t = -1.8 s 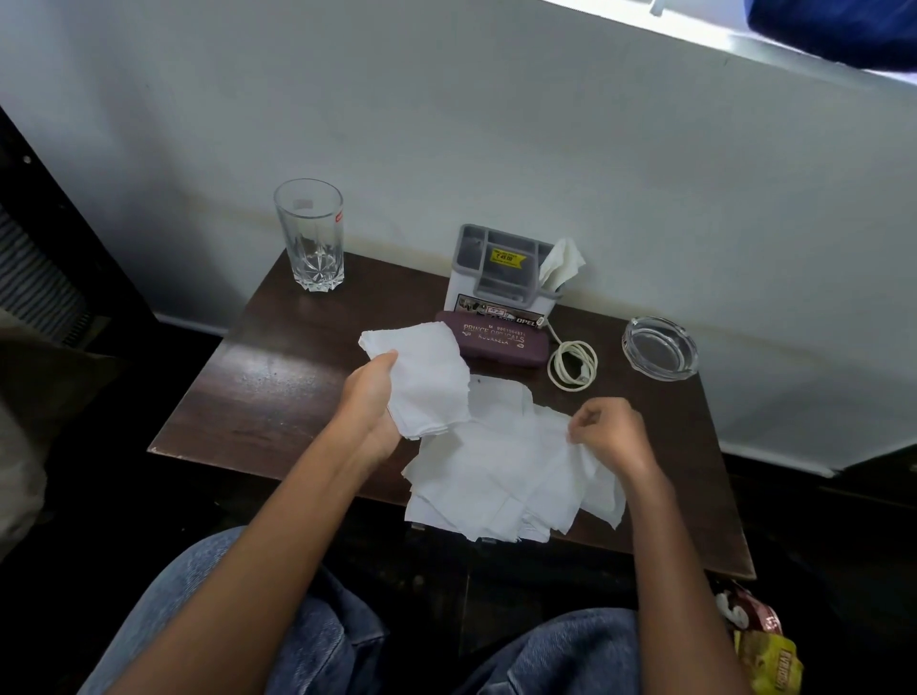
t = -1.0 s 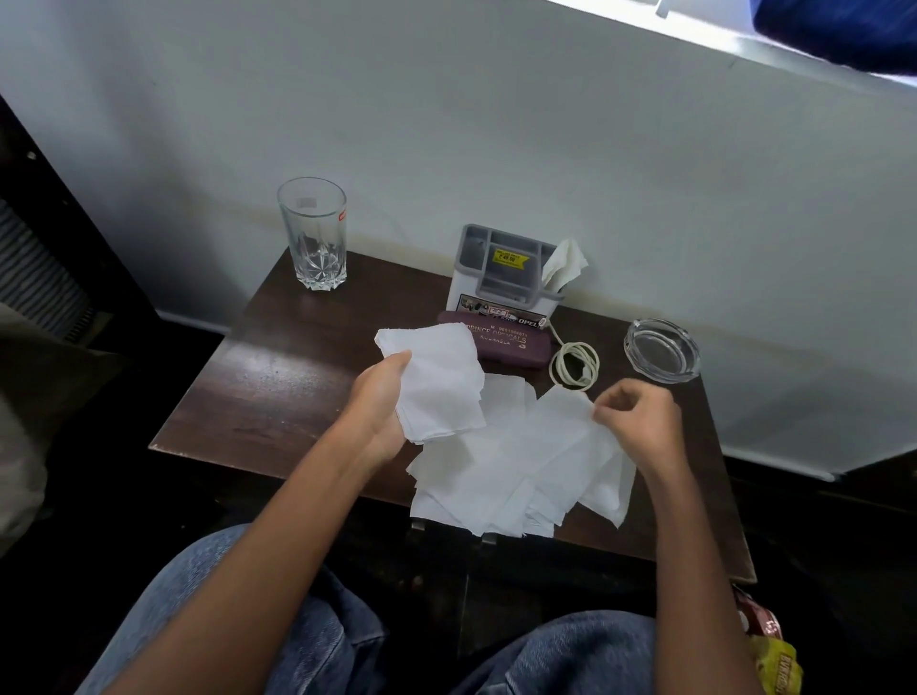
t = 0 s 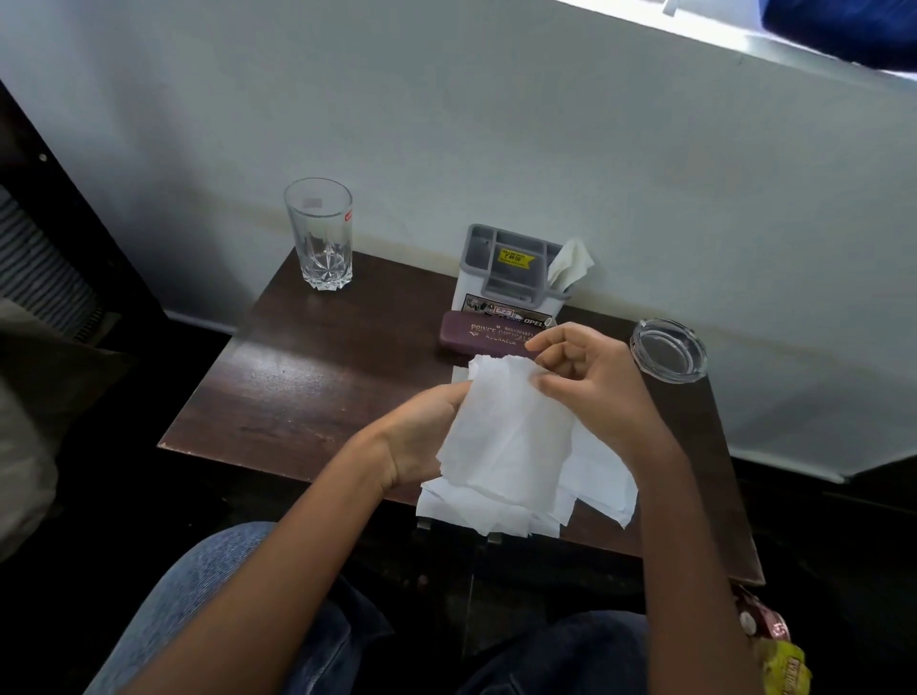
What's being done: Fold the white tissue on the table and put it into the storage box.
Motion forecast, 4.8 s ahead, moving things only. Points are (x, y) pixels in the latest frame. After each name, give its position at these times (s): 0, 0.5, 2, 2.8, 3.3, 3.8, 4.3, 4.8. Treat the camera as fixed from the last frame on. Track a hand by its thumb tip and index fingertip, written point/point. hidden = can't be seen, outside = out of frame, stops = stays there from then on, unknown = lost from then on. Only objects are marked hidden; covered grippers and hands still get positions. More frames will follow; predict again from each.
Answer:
white tissue stack: (499, 437) (506, 440) (523, 391) (544, 285) (519, 212) (518, 235) (529, 233) (529, 233)
left hand: (510, 394)/(528, 407) (511, 392)/(531, 408) (459, 385)/(499, 391) (423, 361)/(457, 345) (411, 363)/(440, 352) (422, 365)/(447, 359) (460, 385)/(488, 384) (468, 392)/(496, 388)
right hand: (532, 379)/(525, 352) (530, 389)/(525, 360) (559, 380)/(555, 373) (588, 275)/(597, 246) (551, 183)/(529, 159) (532, 235)/(522, 207) (625, 414)/(620, 407) (638, 435)/(634, 435)

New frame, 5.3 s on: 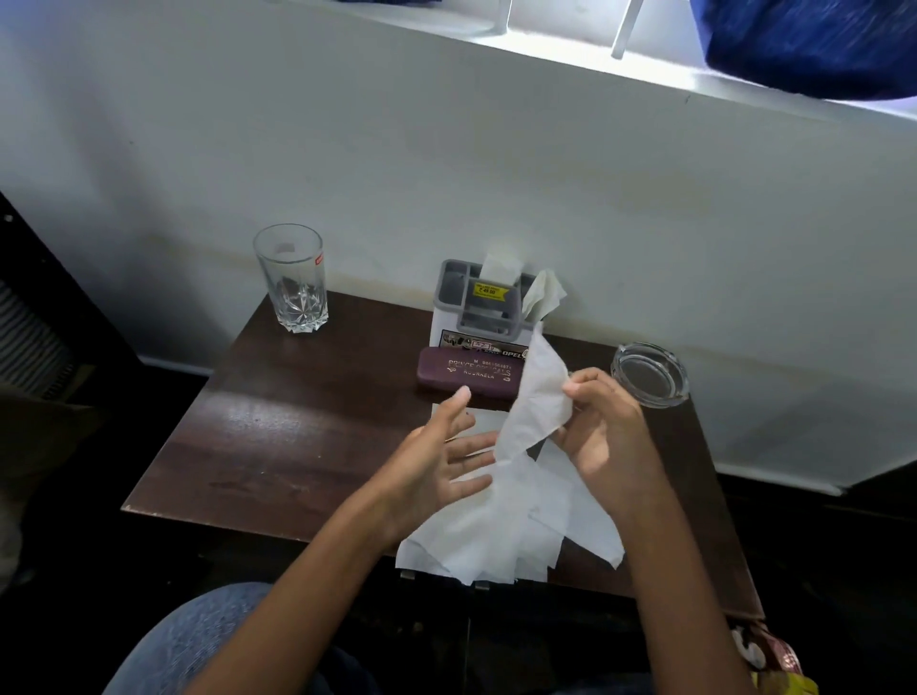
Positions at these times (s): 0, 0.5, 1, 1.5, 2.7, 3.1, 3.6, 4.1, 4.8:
white tissue stack: (537, 397) (470, 403) (439, 428) (469, 449) (468, 436) (361, 397) (373, 397) (383, 402) (455, 441)
white tissue sheet: (585, 509) (585, 509) (587, 501) (628, 459) (465, 438) hidden hidden hidden hidden
white tissue sheet: hidden hidden hidden hidden hidden (463, 519) (463, 519) (466, 505) (589, 520)
left hand: (472, 392)/(484, 417) (444, 383)/(453, 381) (426, 399)/(436, 399) (445, 420)/(467, 429) (440, 388)/(480, 406) (339, 369)/(348, 369) (345, 373)/(356, 376) (356, 374)/(368, 377) (443, 414)/(468, 432)
right hand: (561, 388)/(571, 389) (519, 408)/(534, 408) (585, 475)/(580, 466) (632, 435)/(644, 427) (496, 423)/(503, 396) (525, 462)/(516, 462) (515, 461)/(512, 463) (492, 451)/(483, 456) (559, 493)/(542, 510)

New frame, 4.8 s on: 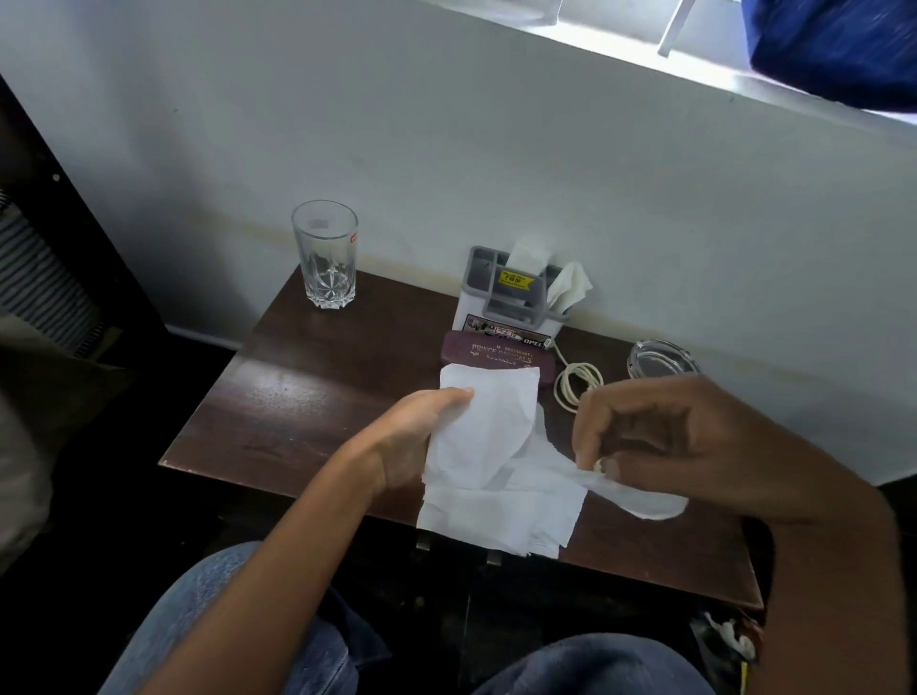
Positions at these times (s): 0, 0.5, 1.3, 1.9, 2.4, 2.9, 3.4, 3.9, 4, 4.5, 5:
white tissue stack: (483, 420) (470, 439) (502, 458) (401, 375) (407, 378) (435, 379) (480, 410) (487, 407) (487, 406) (405, 382) (407, 373)
white tissue sheet: (628, 492) (559, 507) (511, 458) hidden hidden hidden hidden hidden hidden hidden hidden
white tissue sheet: hidden hidden hidden (494, 438) (503, 417) (573, 386) (516, 372) (488, 402) (488, 402) hidden hidden
white tissue sheet: hidden hidden hidden hidden hidden (517, 418) hidden hidden hidden (509, 424) (527, 402)
left hand: (470, 394)/(494, 412) (497, 412)/(516, 427) (505, 382)/(537, 429) (381, 361)/(384, 344) (387, 362)/(390, 352) (414, 364)/(423, 357) (476, 377)/(502, 376) (449, 347)/(499, 370) (465, 374)/(489, 379) (385, 356)/(395, 353) (385, 347)/(395, 347)
right hand: (596, 468)/(584, 480) (535, 426)/(531, 410) (515, 392)/(507, 367) (534, 406)/(527, 394) (540, 395)/(535, 389) (578, 360)/(586, 352) (523, 341)/(535, 303) (512, 356)/(512, 315) (511, 352)/(512, 313) (546, 402)/(536, 397) (565, 377)/(558, 374)

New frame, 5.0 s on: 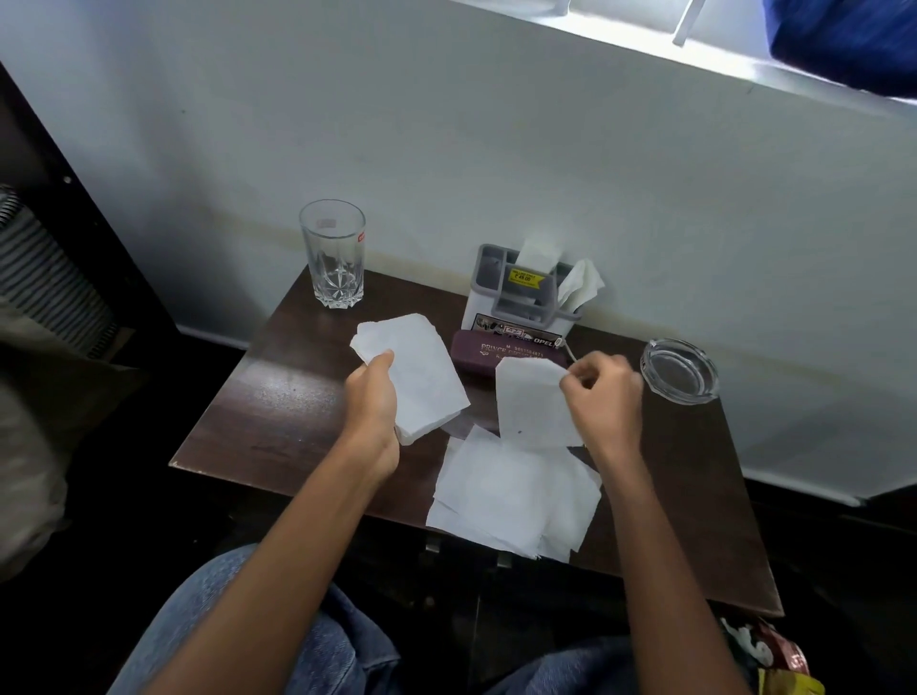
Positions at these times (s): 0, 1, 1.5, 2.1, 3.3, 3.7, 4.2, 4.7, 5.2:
white tissue stack: (415, 374) (493, 405) (500, 405) (500, 464) (493, 379) (502, 396) (500, 384) (502, 378) (520, 318)
white tissue sheet: (537, 403) (503, 383) (501, 402) hidden hidden hidden hidden hidden hidden
left hand: (393, 347)/(403, 348) (477, 370)/(500, 395) (474, 351)/(512, 371) (503, 451)/(521, 402) (455, 369)/(460, 357) (437, 383)/(473, 387) (451, 364)/(474, 374) (456, 382)/(471, 360) (434, 361)/(446, 328)
right hand: (576, 377)/(569, 374) (532, 350)/(551, 305) (532, 359)/(542, 315) (522, 426)/(513, 361) (532, 389)/(541, 347) (540, 382)/(535, 374) (549, 363)/(531, 362) (526, 385)/(532, 363) (563, 332)/(570, 312)

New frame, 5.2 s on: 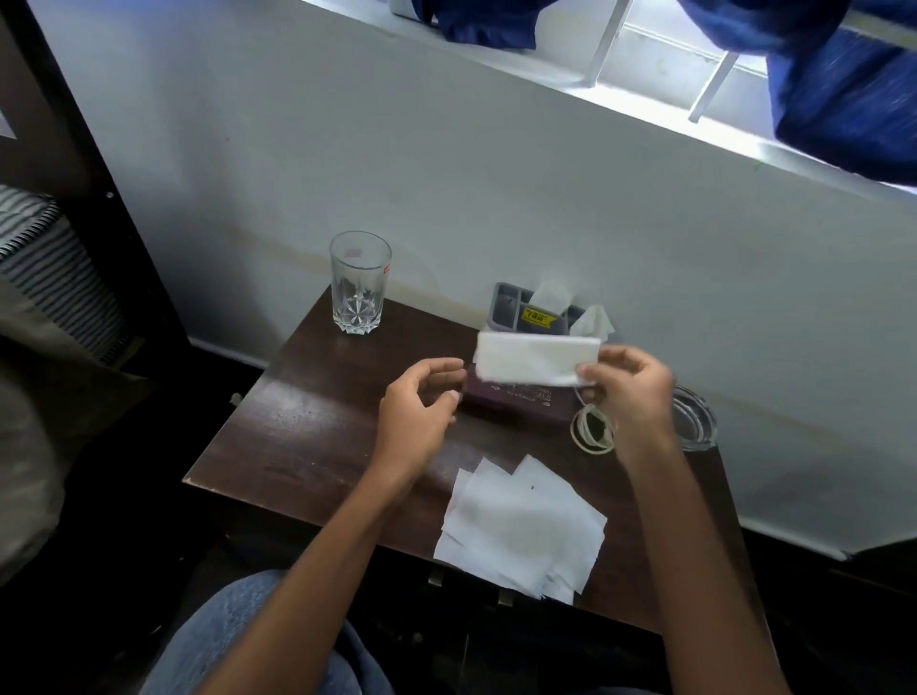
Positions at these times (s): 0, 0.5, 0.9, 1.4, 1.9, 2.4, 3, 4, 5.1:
white tissue stack: (536, 358) (523, 295) (505, 302) stops
white tissue stack: hidden hidden hidden (565, 517) (569, 512) (596, 435) (516, 430) (395, 371) (471, 394)
white tissue sheet: hidden hidden hidden hidden hidden (516, 518) (516, 518) (516, 518) (580, 423)
left hand: (453, 395)/(468, 365) (438, 390)/(455, 373) (441, 396)/(461, 383) (471, 421)/(489, 417) (486, 451)/(503, 454) (489, 448)/(504, 449) (505, 410)/(507, 418) (383, 353)/(394, 361) (465, 371)/(473, 380)
right hand: (577, 374)/(585, 356) (553, 279)/(560, 250) (509, 293)/(524, 278) (576, 468)/(571, 463) (570, 485)/(566, 486) (626, 425)/(637, 421) (542, 426)/(559, 414) (533, 450)/(523, 449) (593, 386)/(606, 359)

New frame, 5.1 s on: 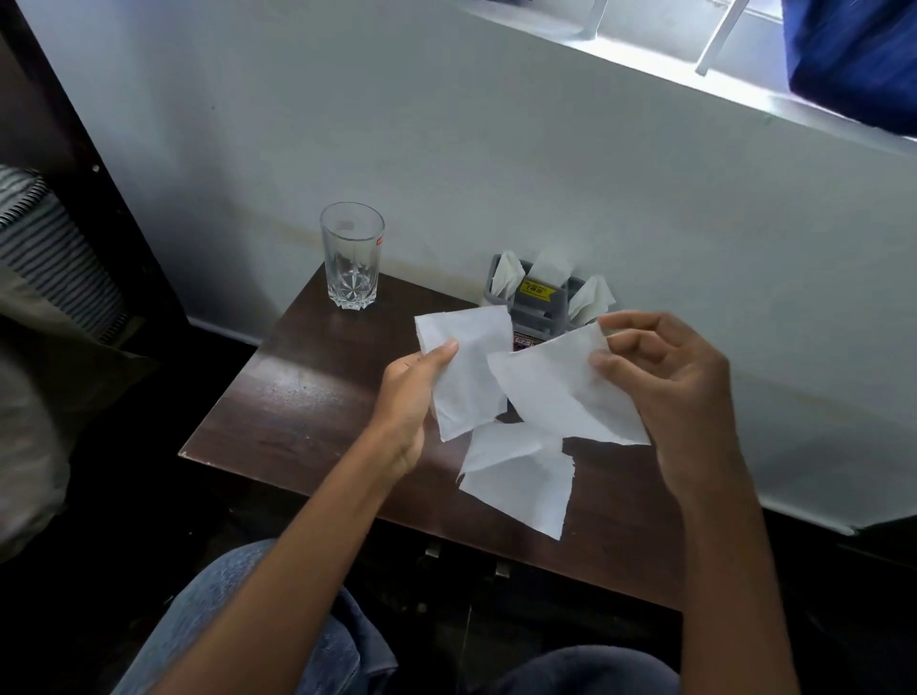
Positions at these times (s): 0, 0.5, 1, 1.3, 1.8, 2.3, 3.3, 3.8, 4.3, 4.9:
white tissue stack: (464, 365) (500, 404) (496, 405) (501, 405) (499, 387) (473, 363) (490, 398) (463, 399) (466, 400) (471, 416)
white tissue sheet: (569, 388) (549, 395) (525, 393) (517, 393) (507, 383) hidden hidden hidden hidden hidden
white tissue sheet: hidden hidden hidden hidden hidden (535, 496) (574, 513) (574, 513) (586, 470) (556, 401)
left hand: (458, 342)/(467, 352) (504, 377)/(521, 385) (500, 368)/(519, 380) (478, 349)/(513, 366) (469, 364)/(485, 367) (440, 343)/(459, 341) (480, 388)/(483, 374) (450, 390)/(451, 374) (452, 392)/(456, 382) (482, 396)/(493, 389)
right hand: (588, 354)/(600, 324) (582, 351)/(592, 331) (563, 356)/(573, 336) (563, 354)/(575, 332) (583, 402)/(568, 359) (567, 472)/(538, 413) (530, 384)/(521, 367) (595, 454)/(585, 448) (608, 430)/(608, 424) (584, 344)/(602, 333)

